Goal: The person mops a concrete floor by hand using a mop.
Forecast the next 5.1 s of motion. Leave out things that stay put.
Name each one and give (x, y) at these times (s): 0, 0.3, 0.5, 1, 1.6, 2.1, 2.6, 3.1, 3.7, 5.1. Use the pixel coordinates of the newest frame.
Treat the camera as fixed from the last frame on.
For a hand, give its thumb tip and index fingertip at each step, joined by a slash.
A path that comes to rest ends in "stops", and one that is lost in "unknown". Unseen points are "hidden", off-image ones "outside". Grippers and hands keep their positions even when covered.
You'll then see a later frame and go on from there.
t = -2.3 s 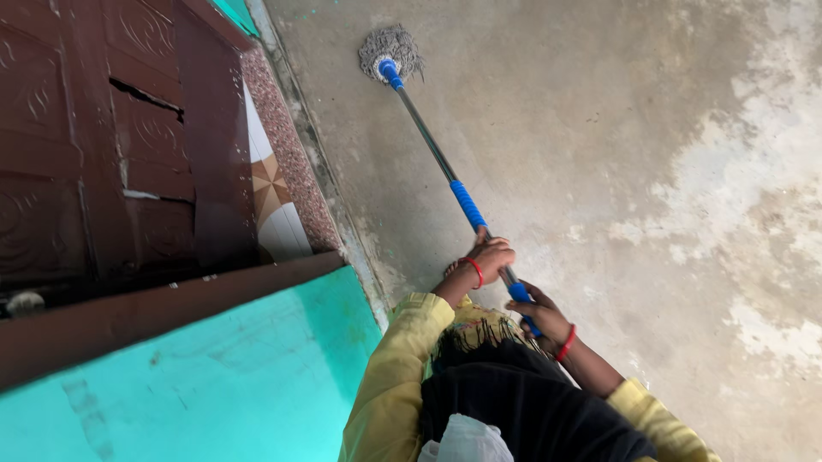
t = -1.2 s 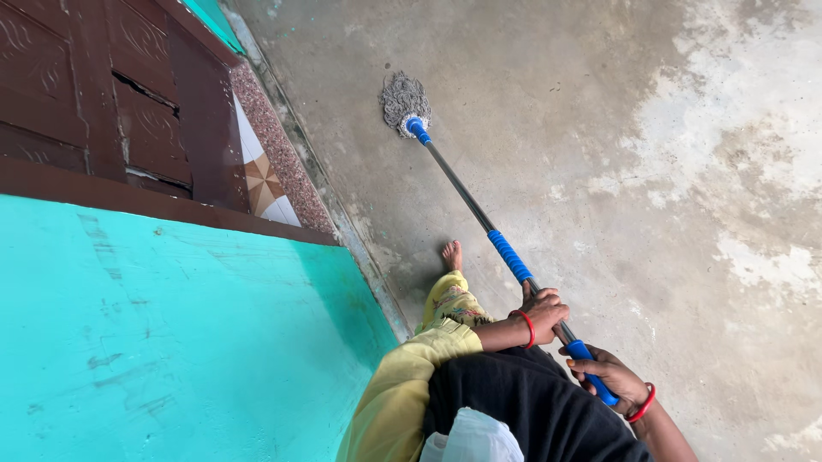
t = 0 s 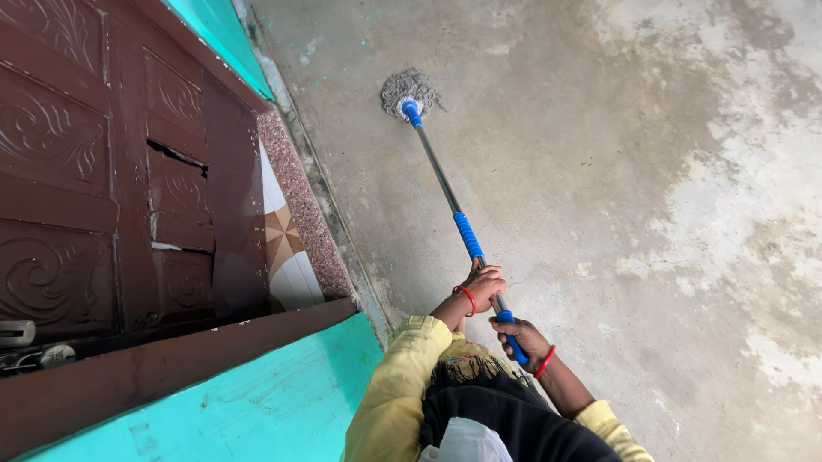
string mop with blue and steel handle: (455, 207) (495, 242) (527, 282) (541, 303) (458, 204) (463, 197) (540, 280) (560, 309) (493, 219) (563, 300)
left hand: (498, 294)/(507, 292) (543, 334)/(553, 332) (585, 378)/(597, 375) (600, 402)/(614, 403) (495, 296)/(507, 294) (499, 286)/(511, 284) (597, 384)/(612, 383) (620, 418)/(634, 416) (544, 314)/(555, 316) outside
right hand: (496, 326)/(490, 322) (559, 376)/(551, 368) (611, 430)/(598, 419) (633, 457)/(614, 445) (506, 325)/(498, 322) (503, 315)/(499, 314) (625, 430)/(616, 427) (651, 458)/outside (564, 345)/(548, 342) (657, 428)/(639, 423)

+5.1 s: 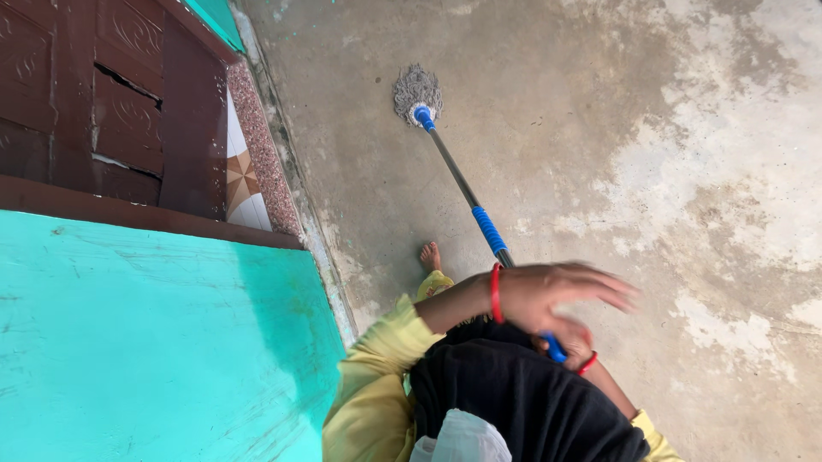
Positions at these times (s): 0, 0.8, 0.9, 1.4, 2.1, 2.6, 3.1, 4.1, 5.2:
string mop with blue and steel handle: (473, 201) (413, 36) (409, 27) (445, 85) (470, 167) (438, 96) (449, 103) (469, 143) (499, 90)
left hand: (575, 348)/(620, 307) (361, 149)/(361, 79) (351, 133)/(348, 67) (454, 170)/(464, 143) (518, 282)/(527, 273) (469, 199)/(473, 191) (483, 208)/(491, 198) (518, 256)/(510, 250) (546, 188)/(552, 178)
right hand: (535, 312)/(524, 311) (456, 123)/(454, 128) (455, 112)/(454, 116) (500, 185)/(493, 185) (512, 292)/(514, 291) (463, 208)/(462, 209) (482, 216)/(481, 217) (495, 297)/(513, 301) (541, 211)/(557, 216)

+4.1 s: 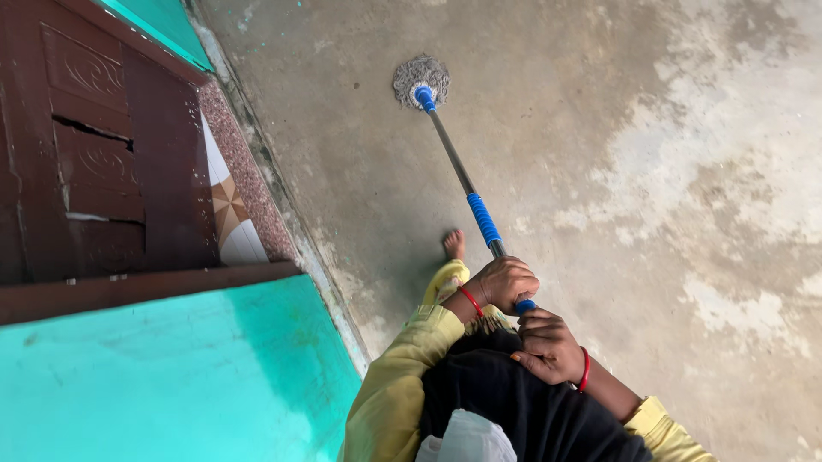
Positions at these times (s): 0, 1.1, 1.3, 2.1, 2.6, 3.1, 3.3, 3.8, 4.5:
string mop with blue and steel handle: (469, 189) (491, 126) (525, 149) (484, 112) (442, 74) (505, 130) (521, 152) (493, 132) (463, 83)
left hand: (531, 295)/(522, 290) (549, 216)/(555, 206) (597, 236)/(603, 224) (560, 207)/(559, 201) (499, 169)/(499, 160) (571, 226)/(571, 218) (595, 245)/(596, 236) (559, 239)/(559, 228) (531, 175)/(528, 170)
right hand: (516, 353)/(535, 354) (549, 248)/(566, 252) (609, 273)/(620, 275) (561, 238)/(569, 239) (487, 196)/(498, 197) (574, 262)/(583, 262) (602, 285)/(617, 287) (558, 271)/(570, 270) (520, 208)/(530, 208)

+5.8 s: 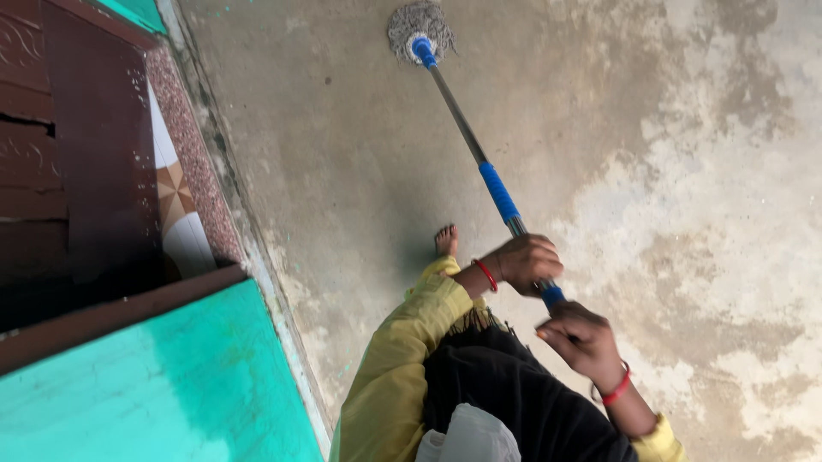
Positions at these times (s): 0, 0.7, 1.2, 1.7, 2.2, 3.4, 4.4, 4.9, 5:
string mop with blue and steel handle: (480, 157) (472, 124) (533, 250) (509, 237) (487, 195) (474, 362) (410, 261) (443, 404) (447, 400)
left hand: (553, 291)/(543, 275) (533, 231)/(528, 221) (583, 353)/(583, 343) (546, 342)/(544, 334) (511, 299)/(509, 293) outside/(528, 454) (456, 351)/(454, 343) outside outside
right hand: (540, 331)/(543, 331) (510, 266)/(516, 264) (576, 406)/(583, 403) (539, 385)/(544, 387) (502, 337)/(506, 335) outside (435, 406)/(439, 403) outside outside

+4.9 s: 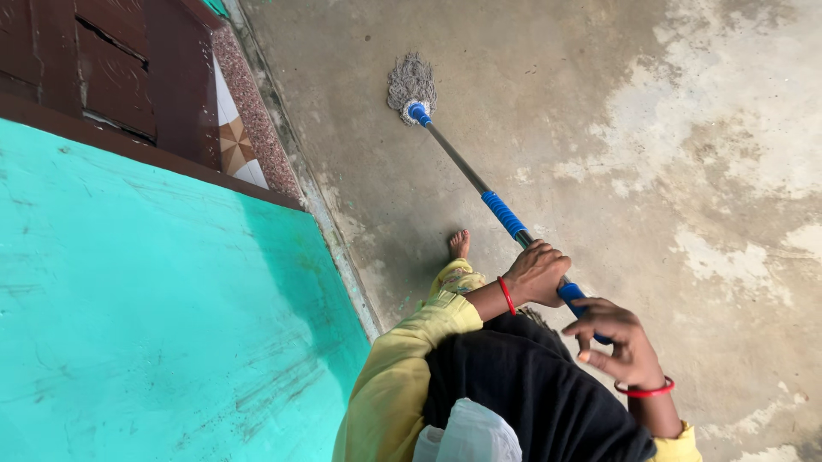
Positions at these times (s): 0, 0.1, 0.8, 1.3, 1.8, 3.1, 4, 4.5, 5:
string mop with blue and steel handle: (482, 187) (485, 187) (438, 117) (414, 92) (454, 159) (420, 102) (510, 178) (468, 132) (417, 94)
left hand: (559, 289)/(554, 276) (564, 287)/(559, 274) (524, 220)/(518, 208) (464, 177)/(466, 168) (532, 260)/(528, 251) (478, 180)/(479, 172) (583, 257)/(576, 248) (545, 208)/(536, 205) (488, 176)/(482, 170)
right hand: (574, 348)/(569, 332) (556, 345)/(560, 334) (501, 212)/(514, 203) (468, 198)/(470, 170) (541, 289)/(530, 251) (476, 203)/(483, 173) (625, 318)/(636, 310) (557, 241)/(574, 242) (488, 193)/(504, 190)

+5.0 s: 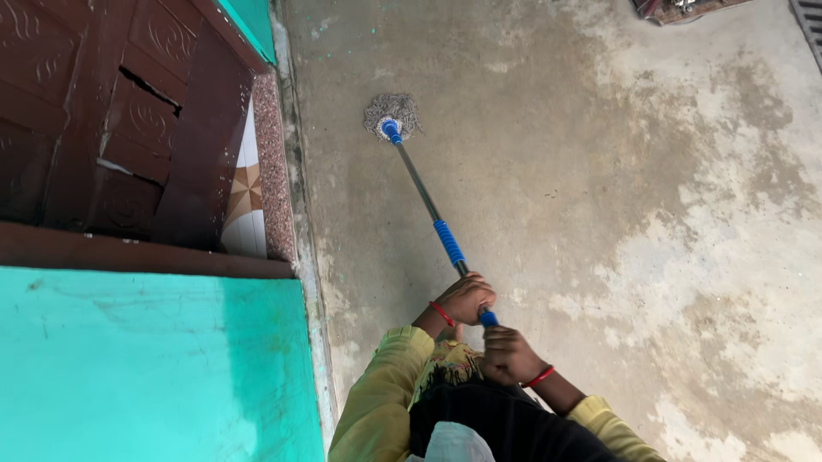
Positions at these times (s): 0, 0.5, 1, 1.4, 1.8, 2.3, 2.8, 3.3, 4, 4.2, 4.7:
string mop with blue and steel handle: (435, 216) (468, 232) (533, 316) (532, 383) (480, 378) (449, 329) (431, 225) (429, 218) (457, 366) (477, 407) (494, 422)
left hand: (486, 313)/(481, 308) (519, 311)/(518, 308) (591, 364)/(590, 366) (592, 430)/(588, 426) outside (519, 447)/(518, 430) (493, 329)/(489, 324) (486, 316)/(484, 309) outside/(517, 457) outside outside
right hand: (480, 360)/(497, 364) (527, 368)/(551, 370) outside outside outside outside (472, 378)/(483, 372) (467, 353)/(475, 349) outside outside outside

